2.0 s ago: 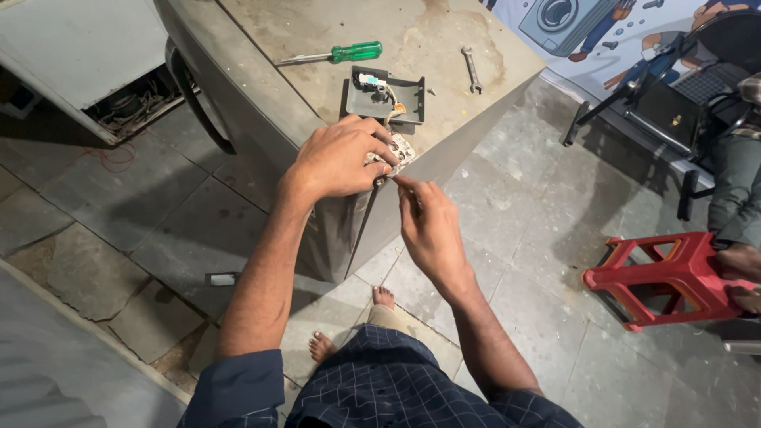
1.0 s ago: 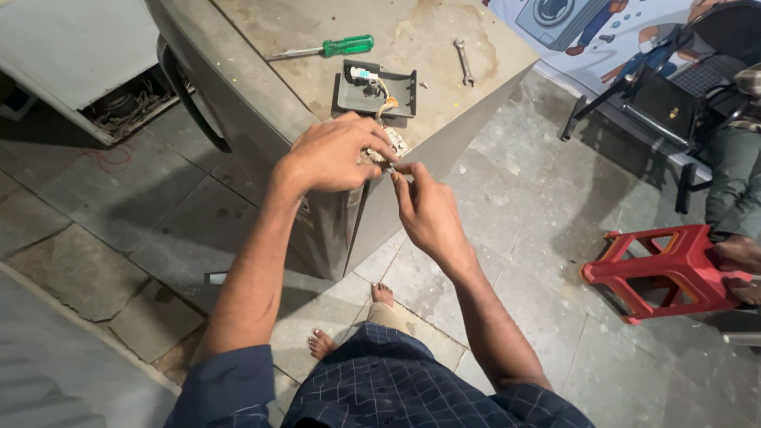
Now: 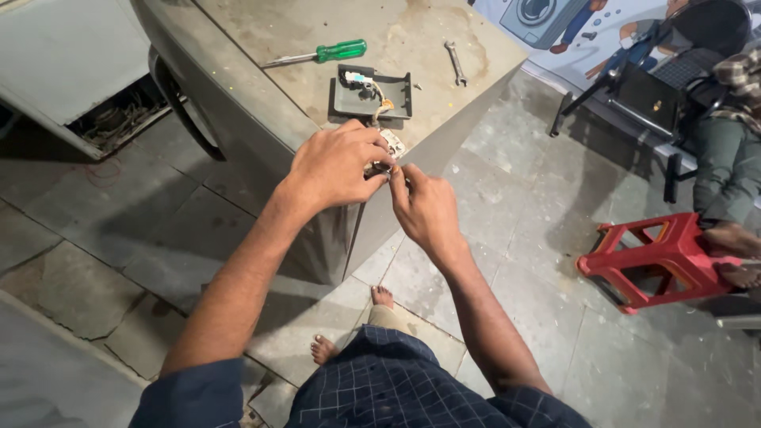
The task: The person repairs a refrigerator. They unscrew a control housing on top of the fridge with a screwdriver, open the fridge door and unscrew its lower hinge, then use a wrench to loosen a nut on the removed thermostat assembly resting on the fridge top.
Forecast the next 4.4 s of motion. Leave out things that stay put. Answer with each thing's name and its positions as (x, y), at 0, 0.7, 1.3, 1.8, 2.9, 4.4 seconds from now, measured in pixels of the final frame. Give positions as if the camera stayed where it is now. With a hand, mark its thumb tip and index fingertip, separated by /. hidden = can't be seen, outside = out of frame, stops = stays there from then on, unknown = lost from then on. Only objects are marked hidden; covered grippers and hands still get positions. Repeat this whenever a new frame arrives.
small silver open-ended wrench: (394, 174) (399, 179) (392, 190) (402, 183) (436, 180) (410, 182)
left hand: (382, 176)/(385, 164) (385, 186)/(372, 177) (381, 185)/(366, 184) (401, 186)/(381, 174) (400, 182)/(383, 164) (387, 172)/(378, 134)
right hand: (394, 169)/(401, 182) (403, 165)/(398, 188) (398, 184)/(407, 198) (407, 178)/(410, 190) (436, 187)/(436, 184) (420, 167)/(403, 179)

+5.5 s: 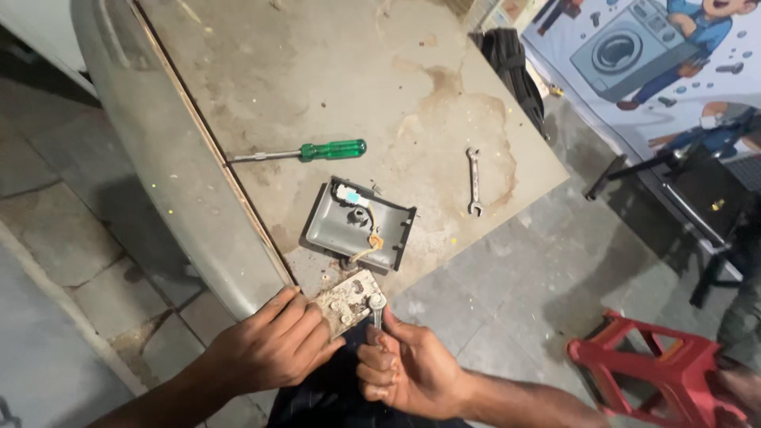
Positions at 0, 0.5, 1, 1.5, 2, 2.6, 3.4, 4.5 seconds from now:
small silver open-ended wrench: (378, 326) (479, 285) (418, 338) (420, 357) (425, 364) (426, 329) (417, 305) (433, 271)
left hand: (336, 344)/(314, 322) (344, 345)/(327, 323) (380, 337)/(355, 322) (388, 360)/(380, 340) (396, 377)/(416, 333) (398, 341)/(395, 317) (379, 316)/(361, 309) (377, 306)/(364, 296)
right hand: (386, 305)/(392, 345) (467, 277)/(476, 312) (421, 324)/(408, 336) (420, 338)/(406, 339) (425, 342)/(416, 340) (432, 317)/(429, 344) (417, 296)/(434, 322) (432, 256)/(459, 280)

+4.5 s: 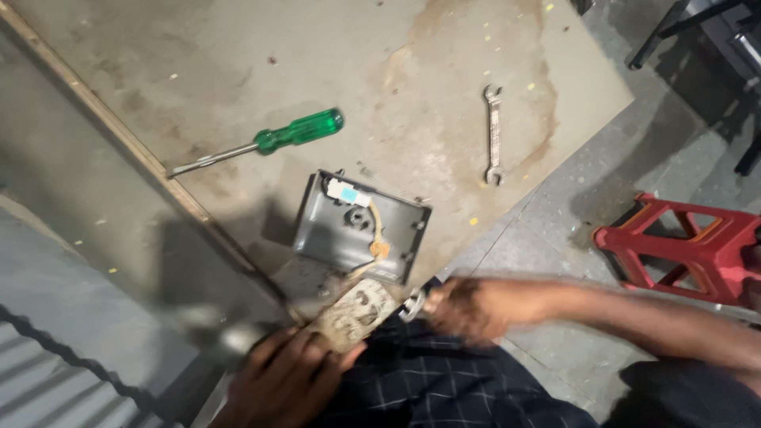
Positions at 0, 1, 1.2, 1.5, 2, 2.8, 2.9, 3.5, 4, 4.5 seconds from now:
small silver open-ended wrench: (420, 302) (402, 288) (407, 288) (383, 310) (360, 316) (388, 311) (389, 311) (374, 303) (349, 318) (353, 326)
left hand: (356, 350)/(335, 347) (353, 315)/(319, 328) (344, 310)/(320, 318) (336, 316)/(326, 308) (326, 315)/(325, 311) (325, 312)/(320, 311) (324, 313)/(320, 311) (315, 317)/(313, 305) (319, 316)/(312, 301) (326, 329)/(321, 312)
right hand: (417, 281)/(456, 310) (422, 295)/(393, 293) (415, 298)/(394, 292) (379, 309)/(367, 301) (360, 334)/(343, 296) (404, 316)/(362, 305) (403, 316)/(361, 305) (385, 312)/(359, 291) (351, 311)/(344, 310) (357, 315)/(337, 307)

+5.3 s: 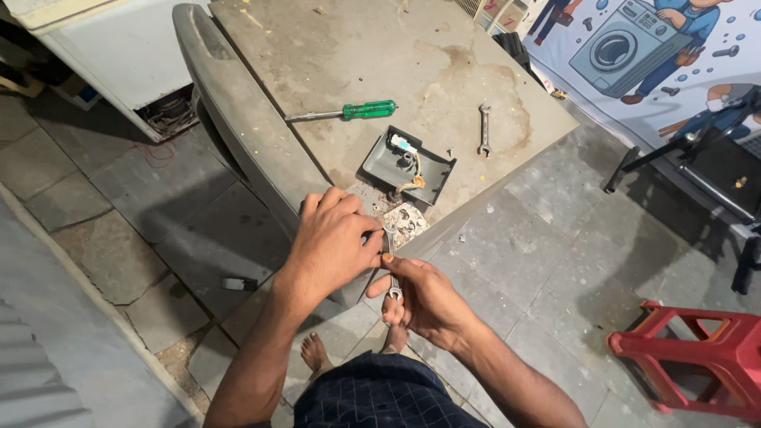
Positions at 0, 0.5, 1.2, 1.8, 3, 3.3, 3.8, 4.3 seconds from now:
left hand: (379, 239)/(376, 230) (381, 234)/(381, 228) (378, 259)/(381, 227) (380, 263)/(364, 250) (376, 252)/(363, 243) (367, 234)/(370, 226) (380, 236)/(383, 225) (380, 226)/(383, 219)
right hand: (393, 258)/(372, 265) (390, 263)/(377, 277) (394, 252)/(399, 278) (378, 285)/(387, 296) (389, 265)/(413, 291) (394, 256)/(401, 296) (398, 264)/(375, 272) (397, 265)/(374, 261)

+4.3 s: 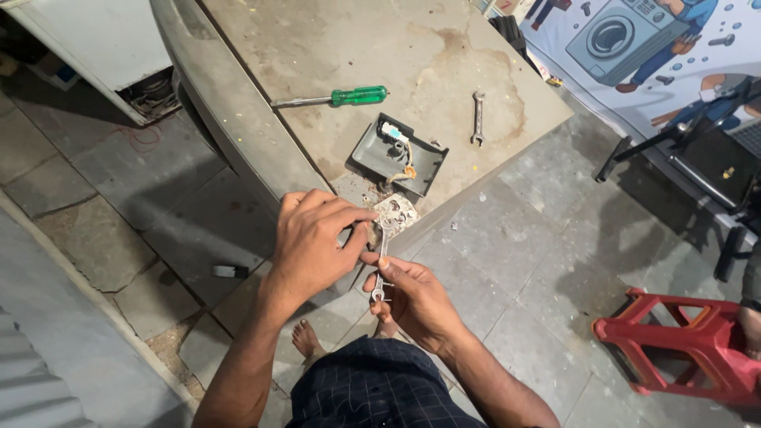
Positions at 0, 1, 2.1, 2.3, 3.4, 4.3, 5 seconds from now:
small silver open-ended wrench: (382, 262) (370, 262) (375, 252) (379, 252) (383, 262) (379, 253) (371, 244)
left hand: (367, 226)/(371, 218) (374, 222)/(369, 221) (361, 224)/(364, 220) (364, 221)/(369, 217) (339, 191)/(338, 192) (370, 225)/(368, 212) (361, 237)/(356, 216)
right hand: (385, 265)/(362, 259) (380, 253)/(360, 269) (381, 259)/(381, 285) (382, 260)/(383, 286) (390, 267)/(372, 270) (381, 253)/(361, 266) (371, 258)/(387, 266)

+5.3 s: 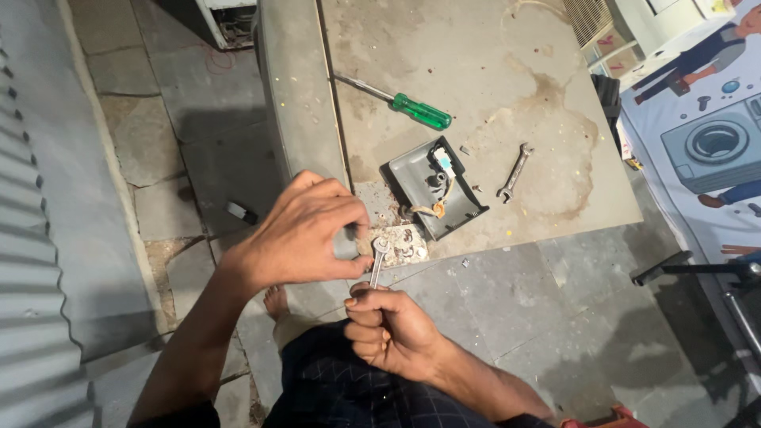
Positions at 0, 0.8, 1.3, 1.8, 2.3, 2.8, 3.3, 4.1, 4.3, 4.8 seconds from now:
small silver open-ended wrench: (375, 275) (384, 270) (383, 268) (368, 269) (361, 271) (363, 265) (334, 276) (364, 271) (365, 262) (373, 268)
left hand: (366, 264)/(354, 237) (383, 243)/(383, 232) (388, 247)/(392, 218) (380, 247)/(383, 230) (380, 245)/(380, 235) (377, 242)/(370, 235) (367, 246)/(362, 238) (360, 220)/(361, 213) (367, 229)/(363, 223) (381, 236)/(383, 223)
right hand: (356, 304)/(380, 309) (391, 276)/(371, 292) (389, 264)/(365, 263) (378, 264)/(343, 265) (373, 265)/(339, 270) (371, 259)/(348, 284) (354, 266)/(310, 273) (376, 277)/(345, 295) (372, 273)/(350, 278) (375, 275)/(353, 271)

